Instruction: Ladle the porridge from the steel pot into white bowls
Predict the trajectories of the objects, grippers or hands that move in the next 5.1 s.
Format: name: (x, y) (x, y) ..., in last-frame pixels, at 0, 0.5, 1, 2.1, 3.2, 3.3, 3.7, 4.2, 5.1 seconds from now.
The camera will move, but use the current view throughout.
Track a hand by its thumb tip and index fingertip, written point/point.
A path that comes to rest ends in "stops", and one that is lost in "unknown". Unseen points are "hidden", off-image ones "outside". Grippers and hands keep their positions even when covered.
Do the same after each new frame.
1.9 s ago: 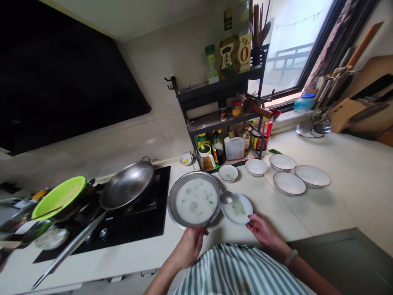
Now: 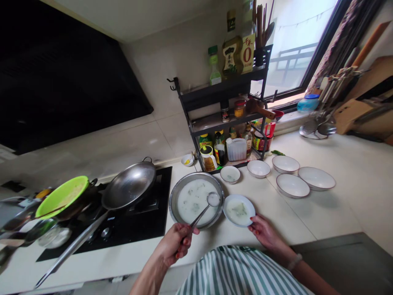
steel ladle: (206, 209) (223, 210) hidden (200, 210) (222, 209) (219, 208) (200, 205) (196, 210) (215, 211)
left hand: (195, 224)/(197, 232) (211, 238)/(214, 240) unknown

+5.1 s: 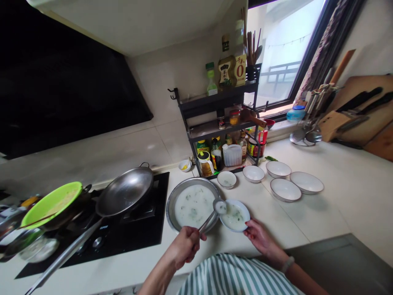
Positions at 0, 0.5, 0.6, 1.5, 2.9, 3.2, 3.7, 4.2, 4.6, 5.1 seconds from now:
steel ladle: (212, 216) (213, 209) (202, 208) (191, 214) (198, 210) (190, 216) (186, 216) (185, 214) (194, 216) (203, 213)
white bowl with bluish rim: (235, 215) (235, 215) (235, 215) (239, 225) (231, 227) (232, 227) (233, 227) (232, 227) (229, 226) (227, 225)
left hand: (204, 228)/(204, 239) (201, 236)/(205, 237) (196, 231)/(199, 236) (185, 225)/(185, 232) (185, 227)/(188, 236) (183, 232)/(182, 238) (179, 226)/(178, 233) (176, 225)/(176, 231) (178, 229)/(180, 238) (183, 239)/(185, 243)

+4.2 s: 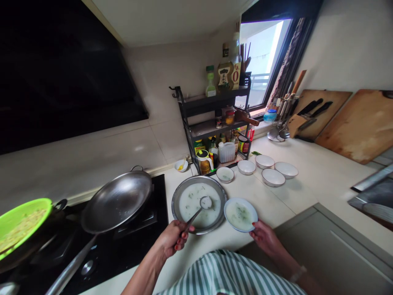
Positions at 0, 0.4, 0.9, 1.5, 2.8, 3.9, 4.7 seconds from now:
steel ladle: (199, 211) (212, 210) (219, 206) (194, 214) (216, 211) (201, 209) (200, 212)
left hand: (192, 223)/(193, 229) (201, 225)/(203, 234) (207, 234)/(207, 237) (189, 229)/(190, 236) (206, 227)/(206, 237) (199, 225)/(200, 230) (194, 222)/(194, 228)

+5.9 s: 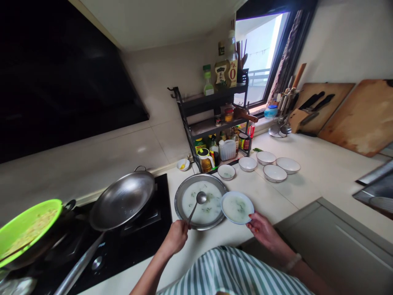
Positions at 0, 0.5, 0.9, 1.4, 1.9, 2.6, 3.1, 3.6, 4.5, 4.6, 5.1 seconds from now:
steel ladle: (196, 206) (199, 213) (200, 209) (212, 204) (221, 202) (200, 212) (201, 213) (198, 209) (213, 201) (215, 200) (193, 207)
left hand: (189, 223)/(192, 231) (191, 226)/(194, 232) (192, 221)/(193, 228) (200, 220)/(202, 229) (207, 232)/(207, 236) (193, 227)/(196, 234) (194, 226)/(195, 232) (190, 224)/(192, 228) unknown

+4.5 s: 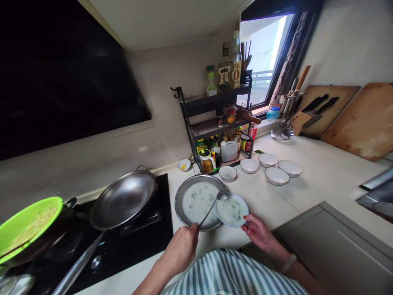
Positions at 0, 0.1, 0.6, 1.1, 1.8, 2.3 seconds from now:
steel ladle: (214, 202) (216, 201) (194, 208) (199, 211) (206, 201) (215, 199)

